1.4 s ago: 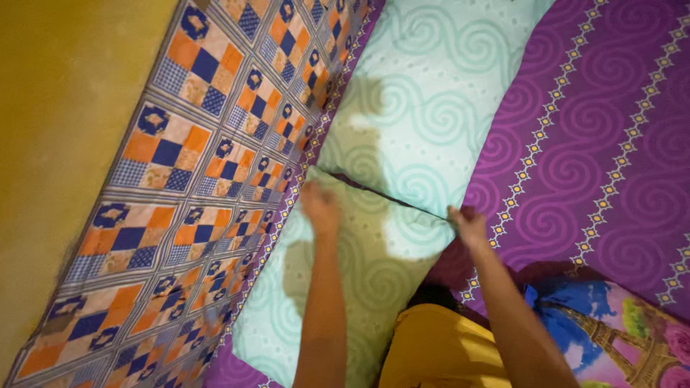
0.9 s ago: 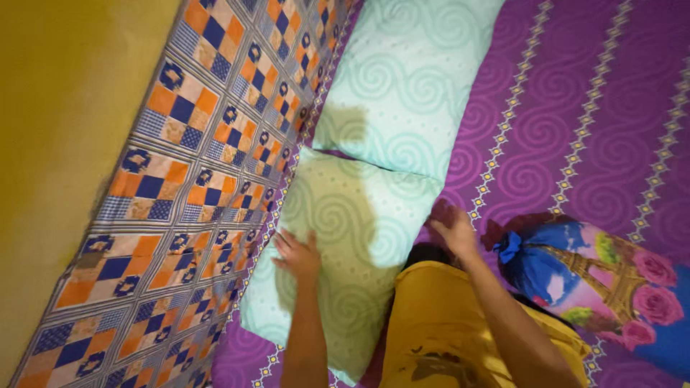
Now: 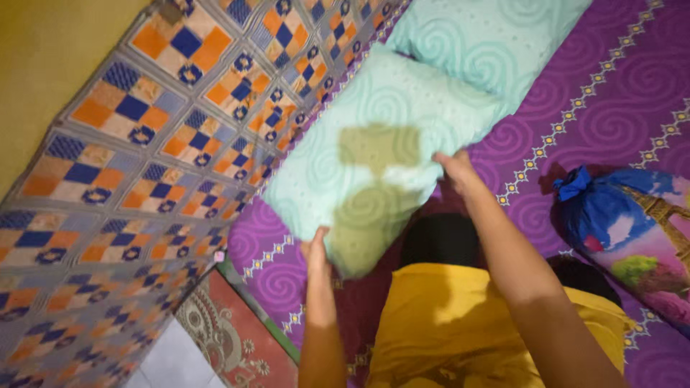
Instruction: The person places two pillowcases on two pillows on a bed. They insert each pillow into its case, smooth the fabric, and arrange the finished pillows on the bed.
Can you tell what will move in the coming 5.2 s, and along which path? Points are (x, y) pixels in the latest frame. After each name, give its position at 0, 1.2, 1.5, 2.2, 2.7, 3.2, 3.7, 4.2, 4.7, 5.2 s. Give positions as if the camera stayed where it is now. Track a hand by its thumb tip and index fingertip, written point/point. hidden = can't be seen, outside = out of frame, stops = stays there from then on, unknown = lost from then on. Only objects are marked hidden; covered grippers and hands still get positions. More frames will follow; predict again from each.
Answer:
mint green swirl-patterned pillow: (372, 156) (370, 170) (375, 158) (436, 166) stops
blue Eiffel Tower bolster: (652, 246) (652, 246) outside outside outside outside outside outside outside outside
left hand: (327, 225)/(319, 224) (305, 222)/(289, 232) (403, 210)/(398, 179) (606, 176)/(581, 132) (584, 134)/(578, 86) (676, 244)/(675, 209) (559, 233)/(597, 180) (570, 170)/(597, 146) (533, 152)/(508, 131) (607, 150)/(606, 113)
right hand: (429, 156)/(437, 155) (455, 174)/(470, 163) (549, 219)/(569, 199) outside outside outside outside outside outside outside

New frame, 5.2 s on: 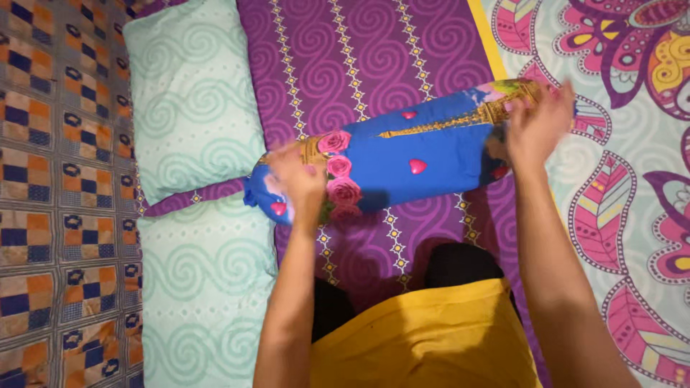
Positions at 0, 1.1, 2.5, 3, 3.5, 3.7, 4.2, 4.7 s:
blue Eiffel Tower bolster: (408, 153) (411, 148) (431, 186) stops
left hand: (324, 159)/(293, 142) (281, 168)/(263, 172) (391, 271)/(371, 252) (390, 346)/(376, 330) outside/(500, 382) outside outside outside
right hand: (515, 107)/(539, 88) (513, 125)/(537, 117) (381, 261)/(363, 238) (422, 316)/(416, 287) outside/(589, 367) outside outside outside

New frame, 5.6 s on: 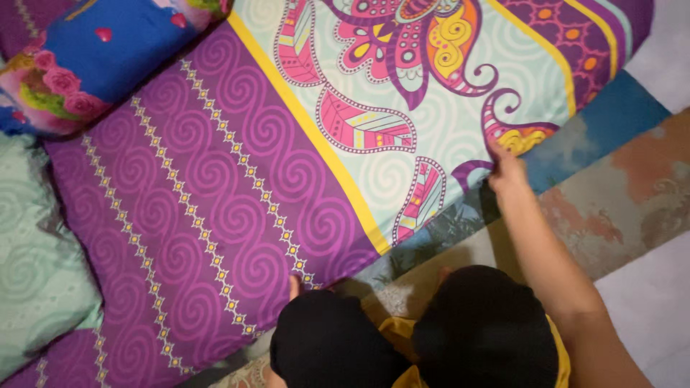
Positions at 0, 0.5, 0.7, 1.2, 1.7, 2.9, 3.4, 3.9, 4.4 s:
left hand: (309, 283)/(319, 281) (313, 285)/(335, 287) (274, 270)/(272, 271) (181, 351)/(178, 374) (251, 267)/(218, 265) (451, 129)/(449, 108) (545, 113)/(542, 70) outside unknown
right hand: (492, 141)/(494, 137) (517, 140)/(551, 134) (404, 161)/(408, 143) (319, 254)/(304, 229) (319, 241)/(309, 208) (540, 73)/(558, 49) (524, 136)/(524, 117) outside outside

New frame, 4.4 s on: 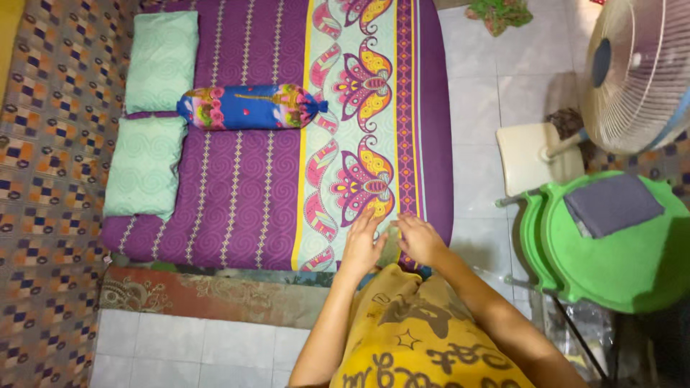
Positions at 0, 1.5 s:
left hand: (385, 236)/(381, 216) (475, 177)/(443, 166)
right hand: (398, 242)/(395, 221) (466, 168)/(442, 157)

